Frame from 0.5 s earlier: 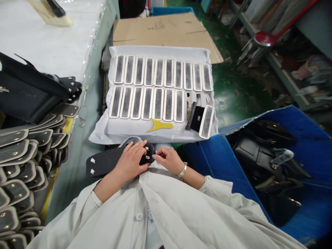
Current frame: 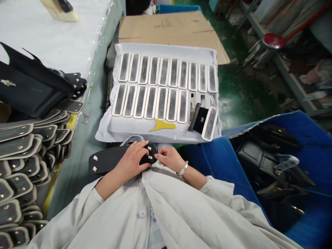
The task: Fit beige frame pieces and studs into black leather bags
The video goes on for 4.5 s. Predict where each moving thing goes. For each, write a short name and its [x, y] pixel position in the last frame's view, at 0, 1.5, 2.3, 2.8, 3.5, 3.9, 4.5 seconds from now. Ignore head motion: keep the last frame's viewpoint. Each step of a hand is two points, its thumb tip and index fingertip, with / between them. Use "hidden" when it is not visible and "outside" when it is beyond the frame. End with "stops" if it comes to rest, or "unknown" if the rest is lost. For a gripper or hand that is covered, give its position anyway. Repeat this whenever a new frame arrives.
black leather bag with studded base: [122, 159] [114, 158] [106, 158] [107, 160] [109, 162] [111, 159] [114, 158]
left hand: [148, 163]/[147, 157] [77, 168]/[83, 172] [84, 165]/[85, 172] [84, 164]/[81, 169] [86, 167]/[80, 168] [88, 166]/[84, 164] [87, 164]/[92, 154]
right hand: [155, 156]/[159, 159] [112, 167]/[108, 151] [95, 171]/[92, 153] [95, 170]/[93, 154] [96, 172]/[94, 154] [96, 172]/[94, 154] [99, 172]/[97, 152]

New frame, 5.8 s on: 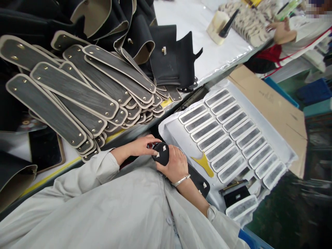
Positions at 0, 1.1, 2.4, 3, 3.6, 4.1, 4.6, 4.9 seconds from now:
left hand: [158, 154]/[164, 144] [158, 153]/[163, 143] [161, 149]/[167, 140] [164, 169]/[171, 161] [171, 175]/[180, 167] [173, 174]/[180, 166] [181, 175]/[180, 164] [171, 153]/[169, 145]
right hand: [158, 160]/[168, 146] [155, 156]/[167, 145] [162, 165]/[172, 148] [174, 177]/[184, 160] [177, 182]/[188, 166] [180, 182]/[190, 167] [189, 168]/[189, 168] [205, 187]/[202, 179]

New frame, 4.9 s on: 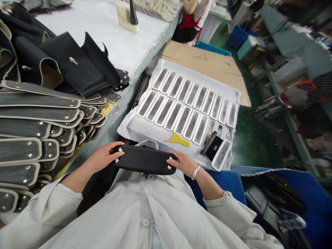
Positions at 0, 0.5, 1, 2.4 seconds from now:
black leather bag with studded base: [146, 160] [148, 162] [148, 162] [142, 166]
left hand: [124, 152]/[124, 145] [120, 156]/[124, 146] [116, 153]/[119, 144] [138, 184]/[141, 167]

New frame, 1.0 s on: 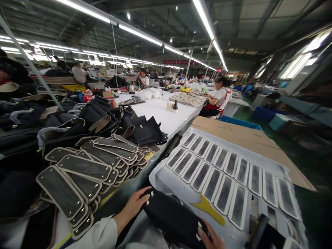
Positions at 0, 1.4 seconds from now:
left hand: [149, 195]/[152, 188] [161, 242]/[167, 221]

